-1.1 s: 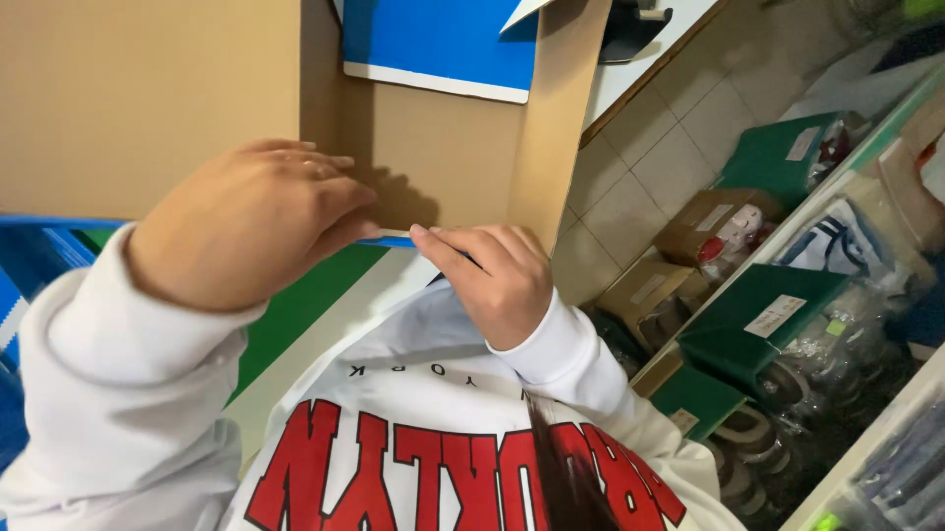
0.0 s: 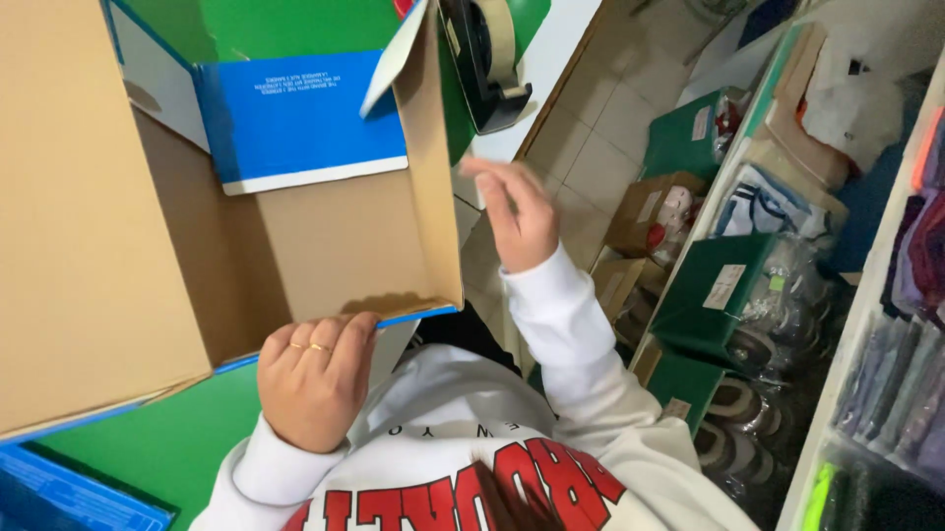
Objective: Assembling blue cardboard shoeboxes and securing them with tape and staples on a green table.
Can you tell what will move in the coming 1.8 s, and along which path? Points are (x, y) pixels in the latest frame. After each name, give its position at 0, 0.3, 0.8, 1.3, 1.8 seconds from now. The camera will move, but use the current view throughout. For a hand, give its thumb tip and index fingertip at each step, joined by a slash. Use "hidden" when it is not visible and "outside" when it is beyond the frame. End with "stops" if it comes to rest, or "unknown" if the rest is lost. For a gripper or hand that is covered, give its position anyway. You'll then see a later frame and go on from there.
blue cardboard shoebox: (251, 221) (239, 232) (232, 229) (244, 225) (231, 250)
black tape dispenser: (486, 62) (480, 54) (519, 24) stops
small red stapler: (402, 6) (402, 6) (402, 6) (463, 30) (512, 244)
left hand: (374, 328)/(370, 314) (383, 341)/(367, 330) (385, 350)/(369, 341) (388, 339)/(375, 330) (379, 318)/(363, 313)
right hand: (482, 184)/(478, 159) (474, 113)/(527, 68) (423, 23)/outside (474, 1)/outside (498, 249)/(501, 220)

